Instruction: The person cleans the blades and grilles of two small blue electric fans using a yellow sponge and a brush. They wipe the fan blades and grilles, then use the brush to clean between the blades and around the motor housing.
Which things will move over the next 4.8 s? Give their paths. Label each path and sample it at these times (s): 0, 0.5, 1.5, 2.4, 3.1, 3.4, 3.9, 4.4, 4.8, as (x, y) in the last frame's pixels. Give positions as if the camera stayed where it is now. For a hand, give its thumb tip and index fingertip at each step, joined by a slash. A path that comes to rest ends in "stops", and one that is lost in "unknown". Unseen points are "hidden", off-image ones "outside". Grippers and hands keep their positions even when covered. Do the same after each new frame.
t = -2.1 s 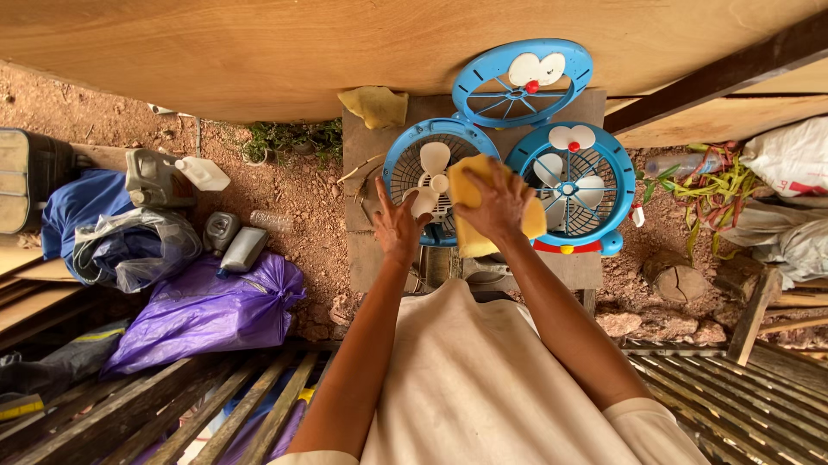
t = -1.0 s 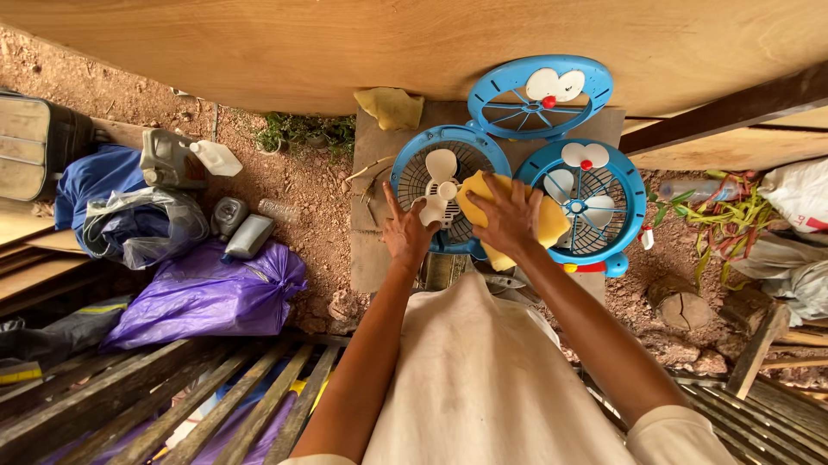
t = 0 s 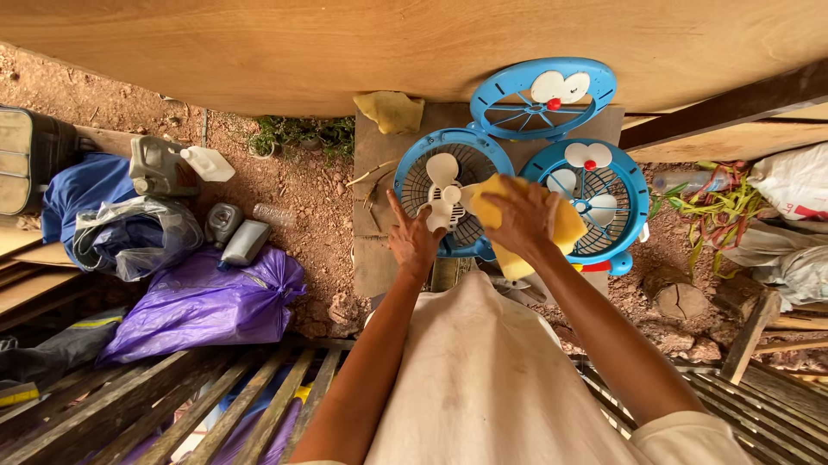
yellow rectangular sponge: (525, 226) (486, 202) (516, 222) (513, 228) (485, 242) (413, 280) (363, 301) (377, 279) (379, 276)
wooden-handled paintbrush: (450, 271) (450, 271) (450, 271) (450, 271) (450, 271) (450, 271) (450, 271) (473, 274) (486, 277)
left hand: (442, 234)/(427, 206) (440, 232)/(428, 204) (442, 215)/(432, 184) (458, 225)/(435, 184) (475, 267)/(449, 223) (404, 307)/(369, 269) (348, 315)/(330, 293) (360, 298)/(338, 277) (347, 273)/(334, 262)
right hand: (487, 235)/(486, 196) (454, 212)/(454, 171) (475, 234)/(469, 196) (474, 248)/(465, 210) (474, 241)/(488, 201) (451, 267)/(450, 234) (491, 315)/(489, 298) (505, 299)/(504, 285) (507, 315)/(510, 300)

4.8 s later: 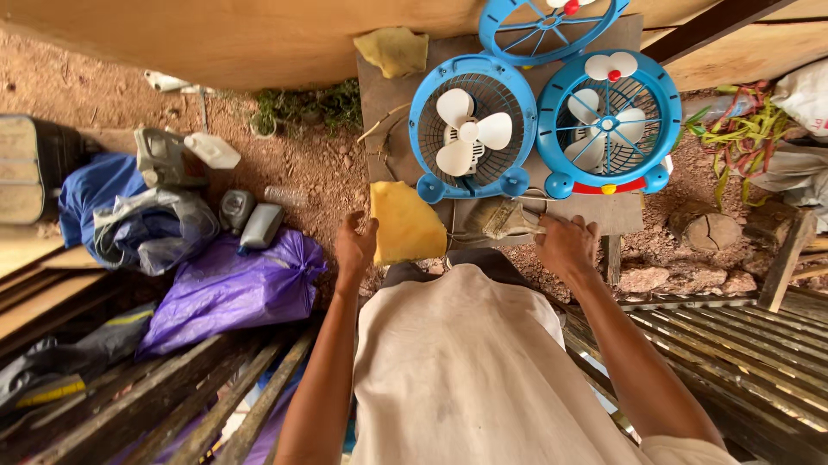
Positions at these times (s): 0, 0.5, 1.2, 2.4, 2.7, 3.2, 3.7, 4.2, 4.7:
wooden-handled paintbrush: (507, 220) (491, 230) (484, 176) (520, 167) (495, 163) (510, 164) (521, 165) (499, 161) (513, 160)
left hand: (374, 222)/(359, 214) (453, 212)/(462, 219) (474, 145)/(465, 122) (478, 152)/(470, 145) (484, 157)/(470, 133) (484, 159)/(477, 136) (479, 144)/(466, 125) (480, 154)/(468, 140) (471, 150)/(473, 138)
right hand: (540, 240)/(540, 226) (524, 232)/(518, 208) (501, 155)/(506, 123) (521, 148)/(530, 117) (503, 143)/(505, 111) (517, 129)/(520, 95) (522, 146)/(517, 114) (505, 131)/(507, 101) (510, 143)/(511, 115)

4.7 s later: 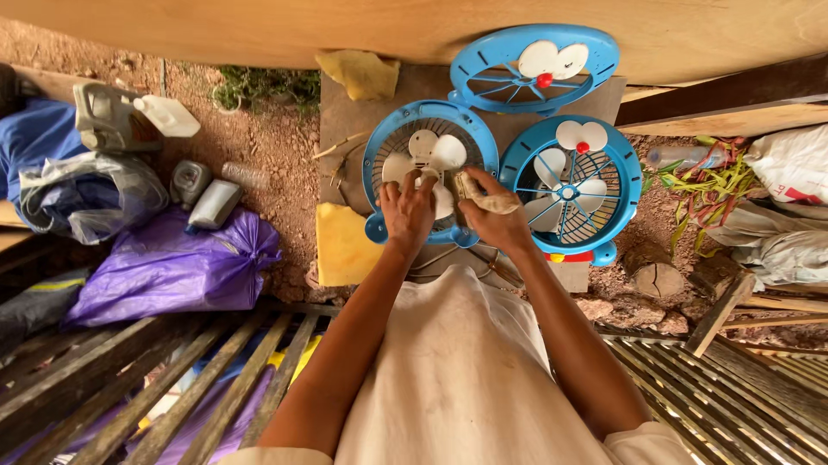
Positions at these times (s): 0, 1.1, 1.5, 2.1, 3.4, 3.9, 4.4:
wooden-handled paintbrush: (481, 195) (476, 191) (484, 185) (479, 188) (474, 196) (494, 177) (496, 178)
left hand: (430, 192)/(433, 180) (427, 193)/(426, 178) (435, 201)/(427, 176) (422, 191)/(429, 173) (439, 203)/(418, 170) (421, 187)/(436, 172) (429, 187)/(442, 170)
right hand: (464, 201)/(471, 171) (462, 198)/(468, 166) (467, 183)/(474, 151) (461, 194)/(469, 163) (461, 198)/(469, 166) (469, 182)/(482, 152) (473, 176)/(486, 151)

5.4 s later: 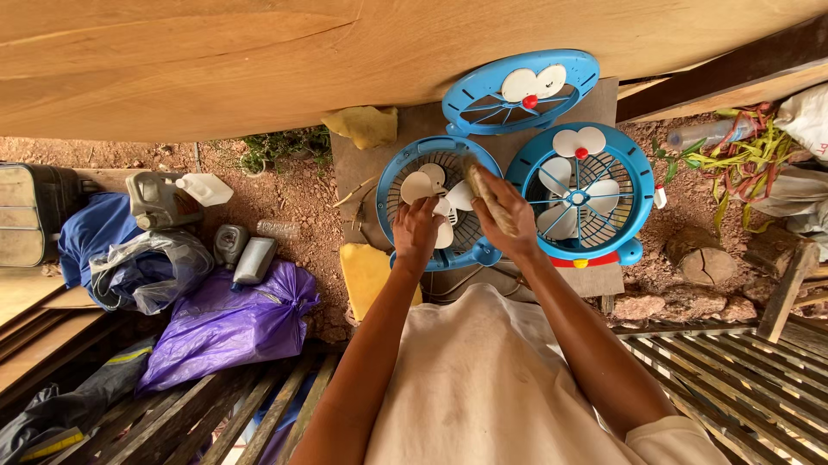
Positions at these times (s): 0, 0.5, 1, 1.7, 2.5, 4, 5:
wooden-handled paintbrush: (489, 198) (491, 205) (477, 205) (478, 204) (500, 216) (485, 190) (496, 202)
right hand: (475, 201)/(475, 170) (475, 207)/(479, 180) (466, 215)/(462, 188) (465, 209)/(466, 181) (488, 217)/(492, 188) (470, 194)/(479, 167) (483, 204)/(486, 171)

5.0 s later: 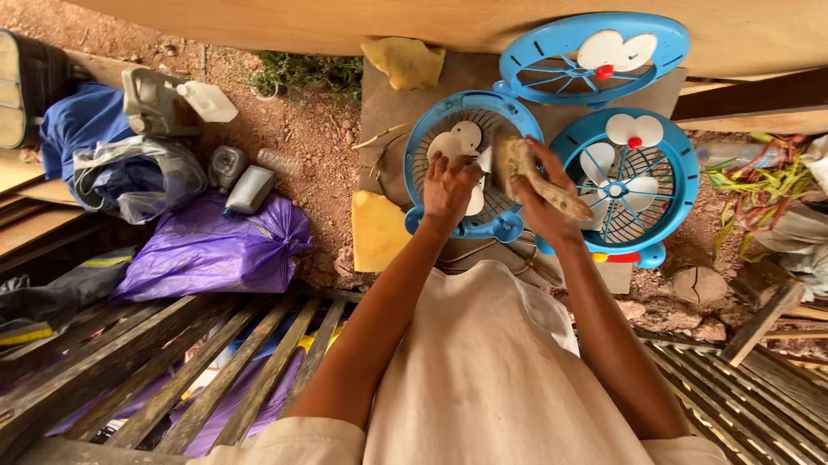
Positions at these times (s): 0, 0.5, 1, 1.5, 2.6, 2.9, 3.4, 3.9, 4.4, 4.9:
wooden-handled paintbrush: (530, 178) (512, 177) (512, 183) (521, 186) (508, 247) (498, 260) (451, 232) (472, 225) (454, 227) (463, 231)
left hand: (475, 175)/(477, 172) (472, 178)/(475, 175) (472, 176)/(477, 175) (473, 178)/(481, 157) (412, 226)/(390, 202) (421, 230)/(415, 212) (419, 228)/(420, 213) stops
right hand: (516, 177)/(527, 143) (499, 181)/(505, 150) (498, 193)/(495, 165) (507, 191)/(514, 158) (495, 246)/(508, 210) (485, 249)/(497, 226) (433, 232)/(446, 204) (456, 223)/(463, 190) (442, 225)/(449, 199) (454, 232)/(457, 209)

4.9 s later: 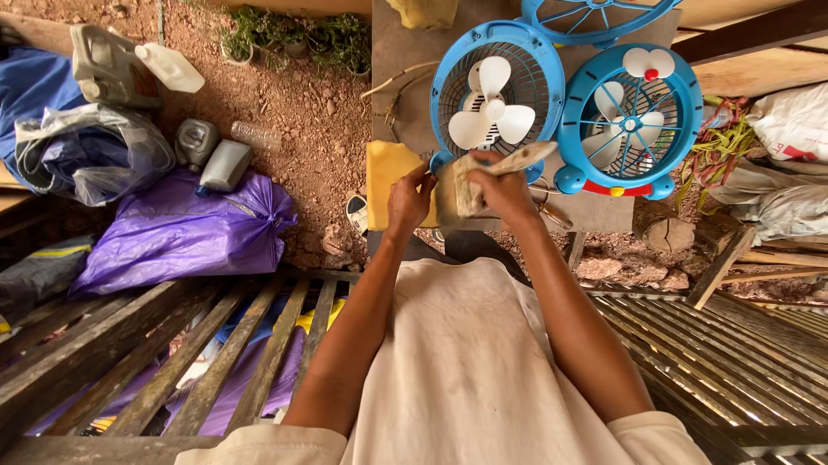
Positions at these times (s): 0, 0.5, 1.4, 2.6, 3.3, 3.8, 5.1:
yellow rectangular sponge: (391, 182) (391, 182) (391, 182) (391, 182) (411, 206) (412, 197) (412, 197)
wooden-handled paintbrush: (479, 178) (546, 191) (564, 182) (480, 219) (566, 153) (466, 235) (429, 211)
blue fan with exposed white blades: (495, 101) (496, 101) (498, 110) (487, 109) (507, 120) stops
screwdriver: (552, 213) (552, 213) (552, 213) (552, 213) (552, 213) (552, 213) (595, 242)
left hand: (433, 178)/(430, 160) (430, 177)/(419, 154) (433, 180)/(423, 165) (427, 184)/(419, 164) (392, 202)/(366, 173) (377, 215)/(354, 198) (391, 214)/(381, 202)
right hand: (471, 179)/(470, 158) (533, 197)/(532, 166) (548, 175)/(551, 157) (464, 214)/(469, 183) (540, 150)/(553, 125) (468, 234)/(462, 223) (618, 260)/(619, 257)

